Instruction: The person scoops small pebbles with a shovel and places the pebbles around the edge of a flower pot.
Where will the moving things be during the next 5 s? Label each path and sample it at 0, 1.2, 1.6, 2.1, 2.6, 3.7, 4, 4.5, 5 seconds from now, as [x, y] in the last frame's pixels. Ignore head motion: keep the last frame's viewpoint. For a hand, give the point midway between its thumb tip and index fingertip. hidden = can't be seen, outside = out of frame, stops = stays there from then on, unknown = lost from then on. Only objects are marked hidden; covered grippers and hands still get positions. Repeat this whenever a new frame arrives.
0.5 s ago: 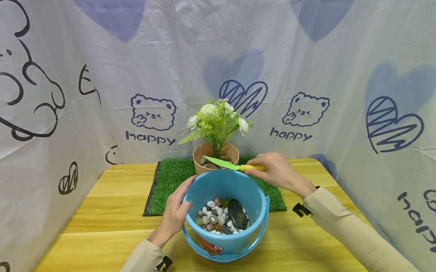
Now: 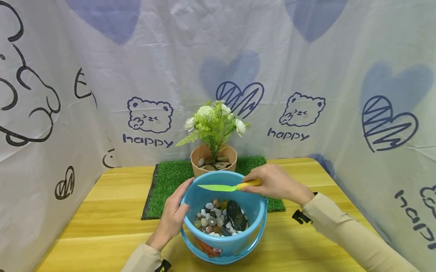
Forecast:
green toy shovel with yellow handle: [228, 188] [227, 205] [228, 201] [231, 198] [229, 195] [228, 187] [231, 181] [233, 172] [235, 163]
small brown pebble: [216, 203] [217, 202] [220, 199] [217, 197] [211, 193] [207, 181] [211, 176] [216, 168] [219, 158]
right hand: [240, 185] [234, 197] [235, 193] [242, 194] [239, 192] [240, 186] [243, 181] [244, 172] [244, 164]

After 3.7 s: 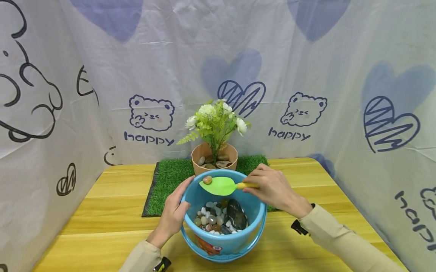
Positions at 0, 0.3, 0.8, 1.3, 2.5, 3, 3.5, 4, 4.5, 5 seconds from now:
green toy shovel with yellow handle: [228, 186] [232, 180] [233, 170] [235, 162] [232, 160] [233, 162] [233, 168] [231, 174] [229, 196] [233, 207]
small brown pebble: [208, 180] [212, 174] [217, 167] [220, 157] hidden hidden hidden hidden hidden hidden
right hand: [240, 185] [244, 180] [245, 171] [245, 163] [240, 161] [241, 164] [243, 170] [241, 175] [238, 191] [244, 198]

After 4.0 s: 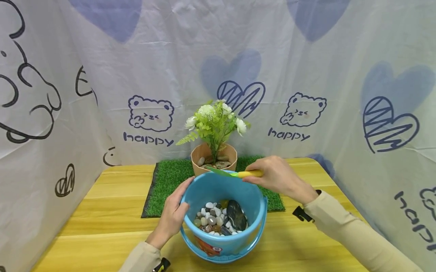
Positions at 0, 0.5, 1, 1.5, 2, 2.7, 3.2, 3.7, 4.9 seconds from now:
green toy shovel with yellow handle: [230, 175] [229, 196] [233, 208] [237, 221] [239, 219] [238, 208] [234, 207] [236, 202] [227, 191]
large flat black stone: [236, 215] [236, 215] [236, 215] [236, 215] [233, 207] [231, 200] [229, 198] [228, 196] [213, 186]
right hand: [240, 176] [238, 192] [244, 199] [244, 206] [240, 205] [242, 198] [243, 200] [245, 199] [237, 185]

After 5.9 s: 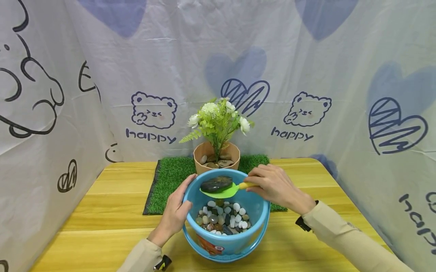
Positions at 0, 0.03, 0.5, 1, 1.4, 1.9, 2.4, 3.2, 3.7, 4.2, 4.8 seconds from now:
green toy shovel with yellow handle: [230, 191] [230, 191] [234, 192] [236, 190] [237, 179] [230, 164] [224, 159] [229, 156] [228, 153] [230, 153] [235, 153]
large flat black stone: [217, 184] [217, 184] [220, 186] [223, 182] [224, 172] [219, 158] [210, 157] [206, 161] stops
right hand: [242, 185] [243, 185] [246, 186] [248, 184] [248, 176] [239, 162] [232, 158] [240, 153] [237, 153] [241, 155] [245, 158]

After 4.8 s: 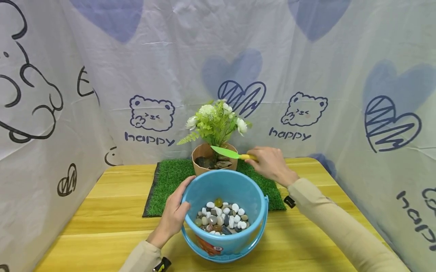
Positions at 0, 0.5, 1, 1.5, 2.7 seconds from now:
green toy shovel with yellow handle: [232, 154] [247, 156] [262, 169] [270, 192] [272, 204]
right hand: [242, 158] [254, 162] [267, 175] [274, 199] [271, 221]

